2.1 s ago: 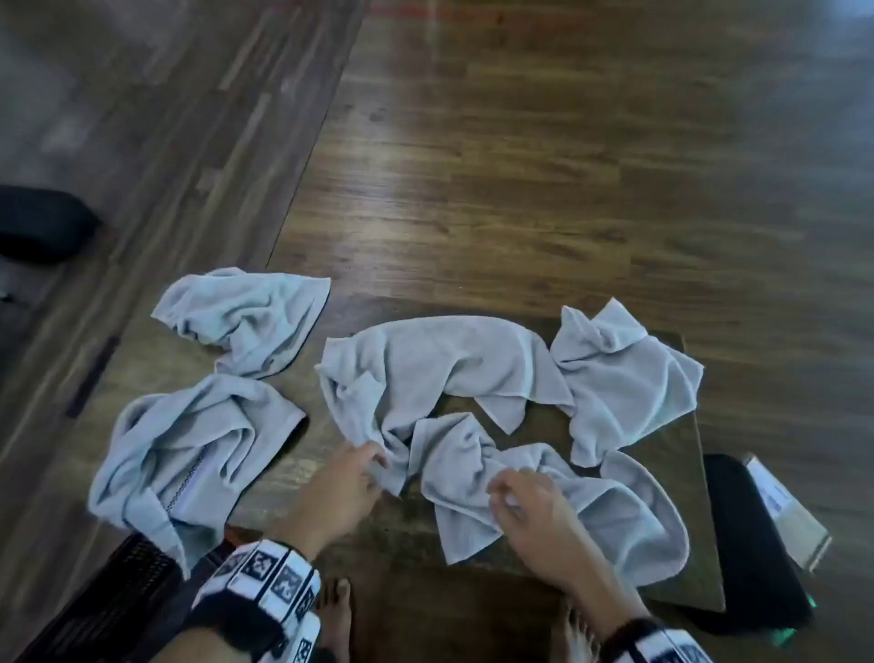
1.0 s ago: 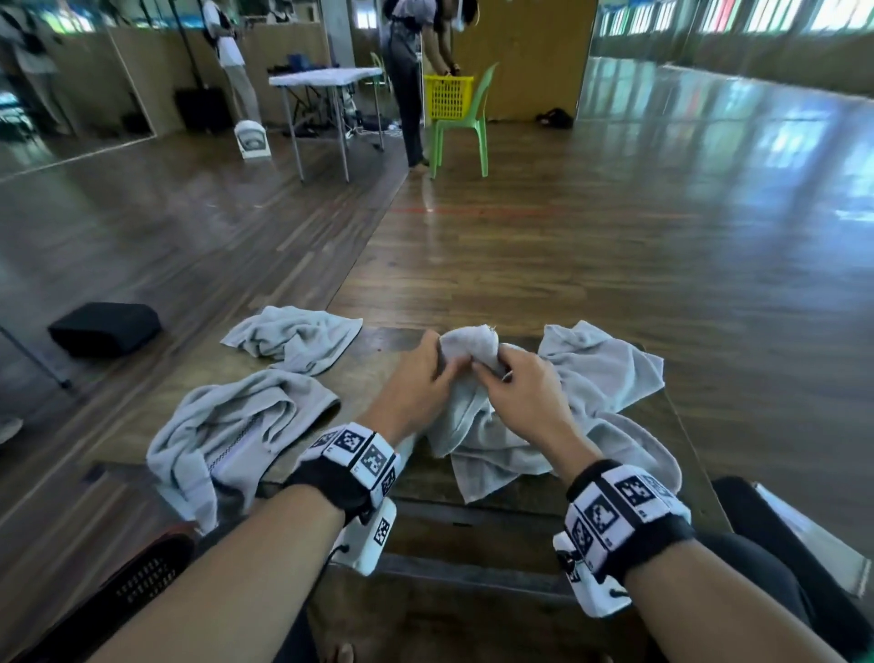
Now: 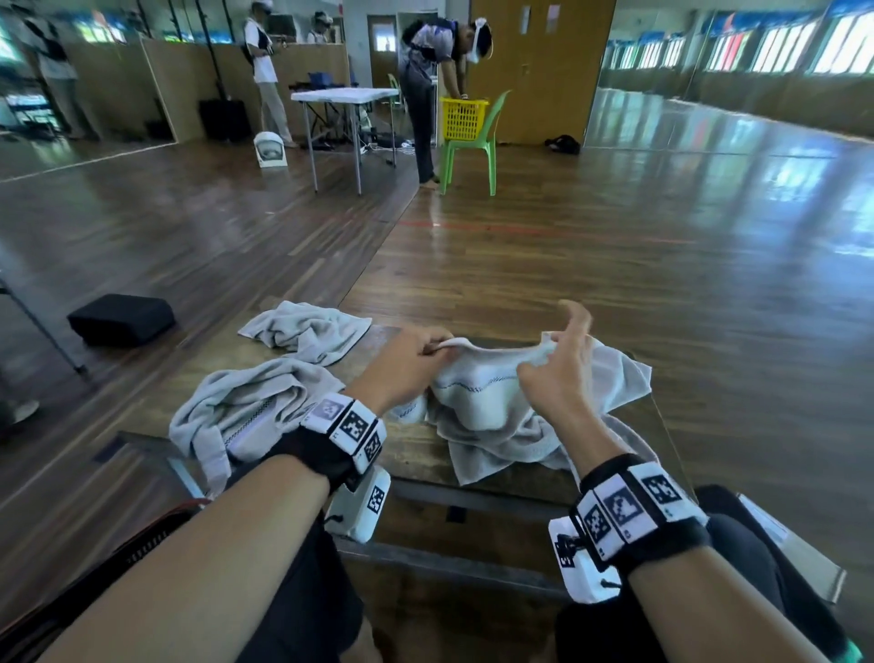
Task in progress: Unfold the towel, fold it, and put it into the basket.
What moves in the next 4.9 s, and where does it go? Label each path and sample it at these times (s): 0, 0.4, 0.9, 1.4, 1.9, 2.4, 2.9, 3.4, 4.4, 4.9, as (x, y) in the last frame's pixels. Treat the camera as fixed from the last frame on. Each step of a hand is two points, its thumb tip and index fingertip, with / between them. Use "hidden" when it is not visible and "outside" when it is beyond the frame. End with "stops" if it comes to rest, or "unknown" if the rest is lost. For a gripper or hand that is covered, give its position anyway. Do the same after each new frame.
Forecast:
grey towel with checkered stripe: (485, 385) (472, 394) (472, 416) (471, 413) (469, 362) (475, 247) (476, 268) (481, 267) (473, 411) (473, 404)
left hand: (459, 350)/(459, 363) (444, 361)/(445, 354) (398, 407)/(413, 408) (438, 399)/(433, 403) (442, 320)/(426, 329) (430, 221)/(432, 232) (423, 220)/(428, 225) (408, 221)/(413, 222) (387, 376)/(395, 387) (391, 348)/(385, 360)
right hand: (532, 365)/(556, 305) (518, 374)/(507, 383) (539, 413)/(554, 430) (491, 395)/(477, 398) (513, 335)/(495, 334) (523, 219)/(508, 221) (557, 243)/(541, 243) (572, 222)/(565, 228) (563, 392)/(564, 409) (556, 347)/(557, 354)

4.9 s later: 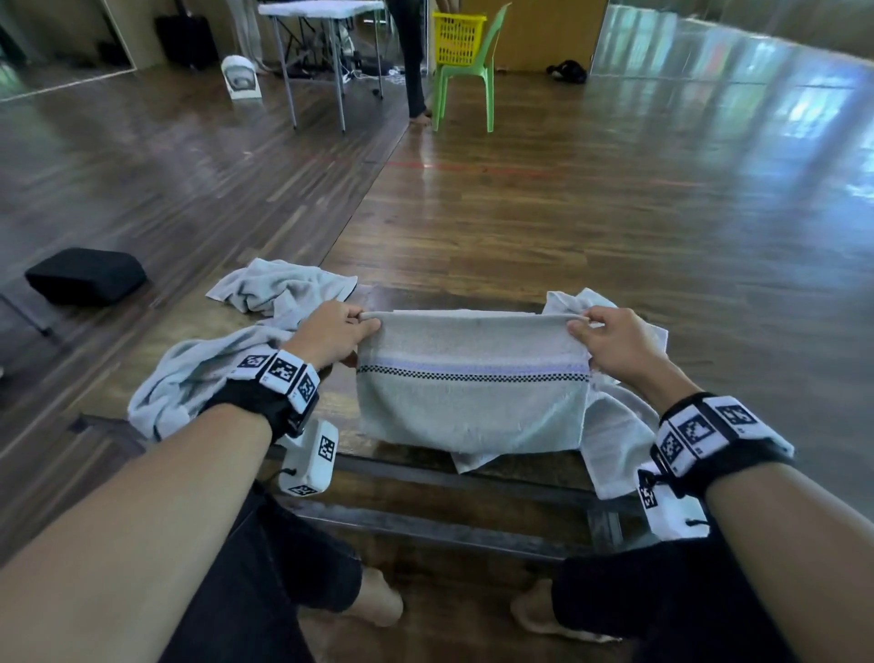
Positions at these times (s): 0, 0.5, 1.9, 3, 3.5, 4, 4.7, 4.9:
grey towel with checkered stripe: (472, 380) (473, 369) (468, 346) (463, 407) (465, 421) stops
left hand: (377, 320)/(370, 334) (394, 310)/(377, 322) (396, 324)/(401, 317) (357, 379)/(359, 386) (352, 398)/(356, 398) (341, 409)/(350, 400) (353, 397)/(350, 393) (342, 399)/(342, 387)
right hand: (571, 318)/(571, 326) (556, 298)/(570, 320) (525, 324)/(530, 325) (563, 392)/(571, 397) (570, 414)/(576, 419) (573, 411)/(577, 413) (586, 404)/(589, 409) (588, 403)/(594, 412)

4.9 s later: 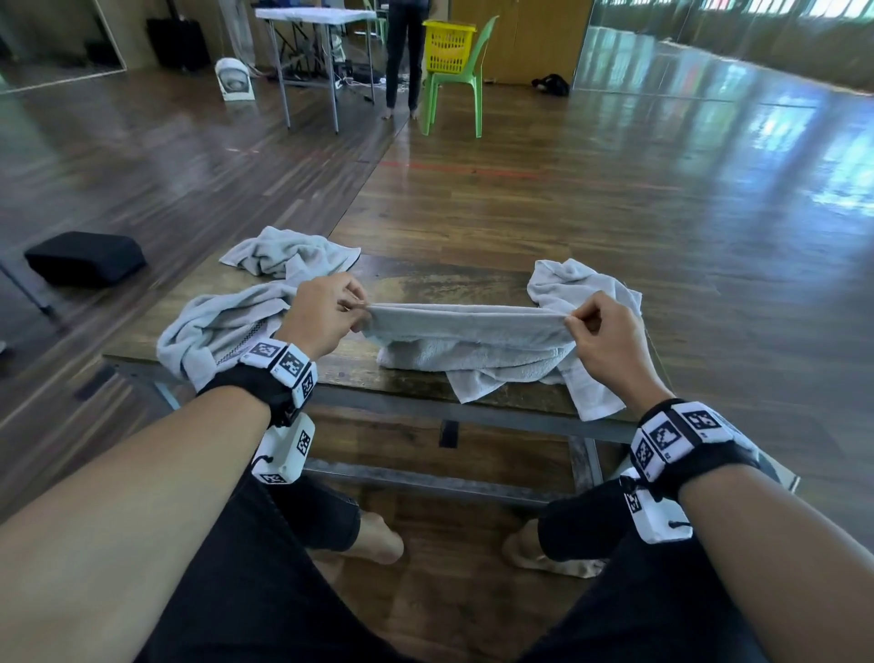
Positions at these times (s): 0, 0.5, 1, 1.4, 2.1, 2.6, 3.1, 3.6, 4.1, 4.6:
grey towel with checkered stripe: (470, 338) (469, 303) (479, 189) (469, 302) (463, 336) (464, 339) (463, 331) (472, 289) (473, 279) (471, 274)
left hand: (361, 319)/(362, 308) (357, 253)/(373, 252) (367, 115)/(374, 121) (369, 288)/(366, 287) (378, 310)/(366, 321) (396, 308)/(392, 312) (392, 302)/(390, 302) (386, 258)/(385, 253) (383, 246)/(383, 242) (379, 247)/(385, 230)
right hand: (571, 319)/(576, 325) (584, 254)/(574, 253) (603, 112)/(596, 119) (567, 309)/(569, 314) (549, 307)/(550, 316) (522, 316)/(524, 319) (525, 303)/(529, 305) (554, 259)/(554, 258) (569, 246)/(563, 248) (567, 247)/(561, 250)

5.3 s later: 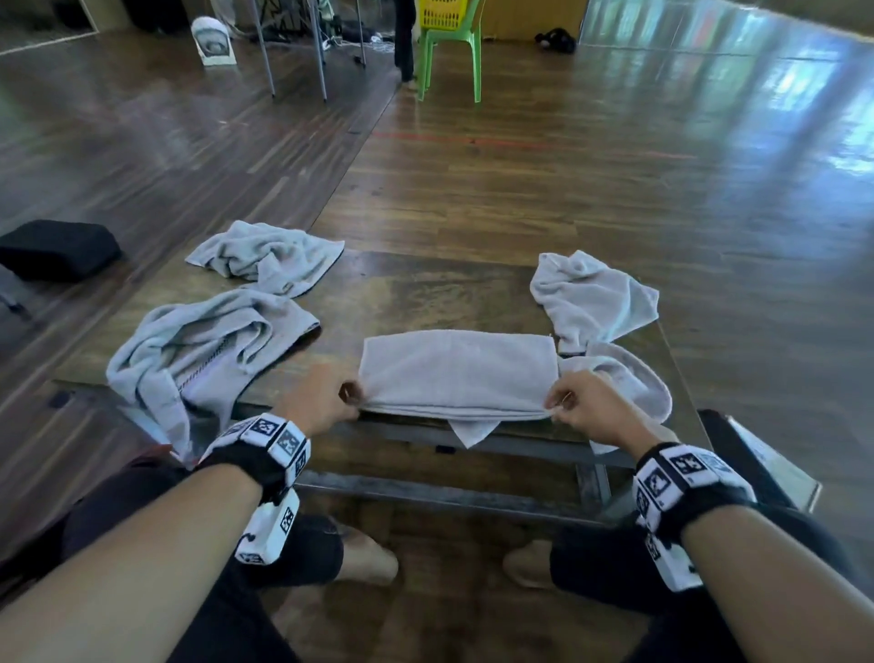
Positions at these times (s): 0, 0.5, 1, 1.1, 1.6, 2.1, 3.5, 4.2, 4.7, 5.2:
grey towel with checkered stripe: (459, 373) (457, 373) (461, 376) (462, 379) (460, 380) (460, 381) (453, 383) (454, 382) (464, 376) (521, 378)
left hand: (356, 419)/(361, 407) (440, 415)/(436, 394) (406, 401)/(406, 400) (403, 394)/(402, 393) (382, 424)/(394, 420) (424, 372)/(425, 361) (395, 370)/(365, 345) (387, 375)/(372, 369) (431, 332)/(418, 330) (515, 341)/(524, 334)
right hand: (555, 417)/(548, 413) (474, 397)/(473, 377) (548, 398)/(541, 390) (557, 393)/(548, 383) (561, 419)/(552, 414) (505, 366)/(505, 348) (481, 372)/(506, 345) (481, 371)/(502, 347) (486, 367)/(496, 350) (543, 374)/(532, 369)

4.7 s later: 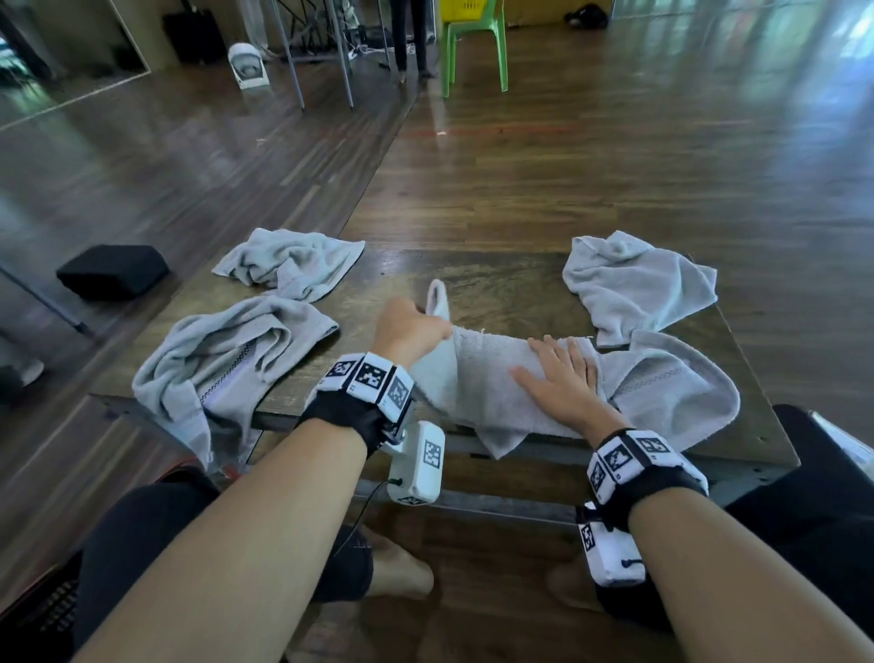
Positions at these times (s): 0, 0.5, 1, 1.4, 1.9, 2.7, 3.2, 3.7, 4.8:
grey towel with checkered stripe: (489, 376) (555, 376) (551, 376) (551, 372) (555, 371) (550, 373) (547, 372) (549, 360) (177, 421)
left hand: (449, 329)/(434, 327) (543, 334)/(553, 326) (583, 422)/(566, 360) (586, 411)/(577, 402) (613, 410)/(608, 398) (561, 407)/(562, 365) (531, 361)/(503, 353) (534, 344)/(523, 343) (129, 407)/(141, 421)
right hand: (514, 365)/(526, 346) (579, 371)/(566, 365) (604, 365)/(595, 357) (603, 383)/(610, 373) (612, 397)/(611, 388) (575, 375)/(579, 338) (556, 387)/(561, 348) (581, 361)/(600, 331) (244, 361)/(254, 354)

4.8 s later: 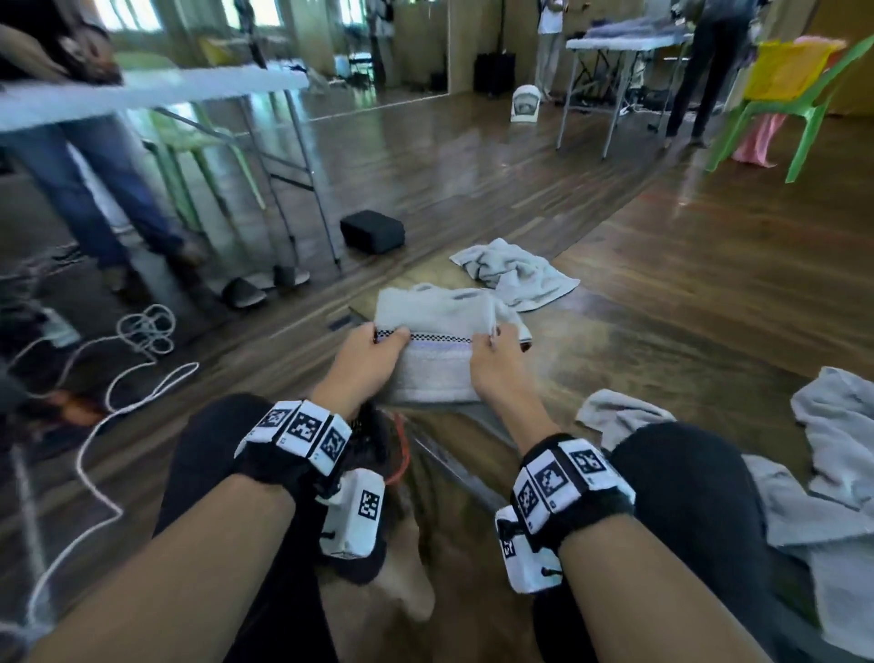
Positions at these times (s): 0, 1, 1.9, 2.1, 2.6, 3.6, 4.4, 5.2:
grey towel with checkered stripe: (434, 347) (260, 450) (285, 474) (285, 474) (276, 453) hidden hidden hidden
grey towel with checkered stripe: (508, 319) (508, 319) (508, 319) (508, 319) (508, 319) (420, 307) (480, 300) (636, 388)
left hand: (408, 325)/(403, 338) (240, 460)/(242, 456) (274, 474)/(268, 481) (280, 475)/(274, 484) (283, 417)/(283, 431) (410, 373)/(415, 383) (492, 274)/(504, 271) (634, 287)/(657, 266)
right hand: (485, 330)/(488, 329) (279, 434)/(275, 437) (296, 466)/(304, 463) (295, 469)/(303, 466) (301, 401)/(308, 410) (443, 366)/(443, 369) (503, 317)/(507, 323) (708, 289)/(715, 328)

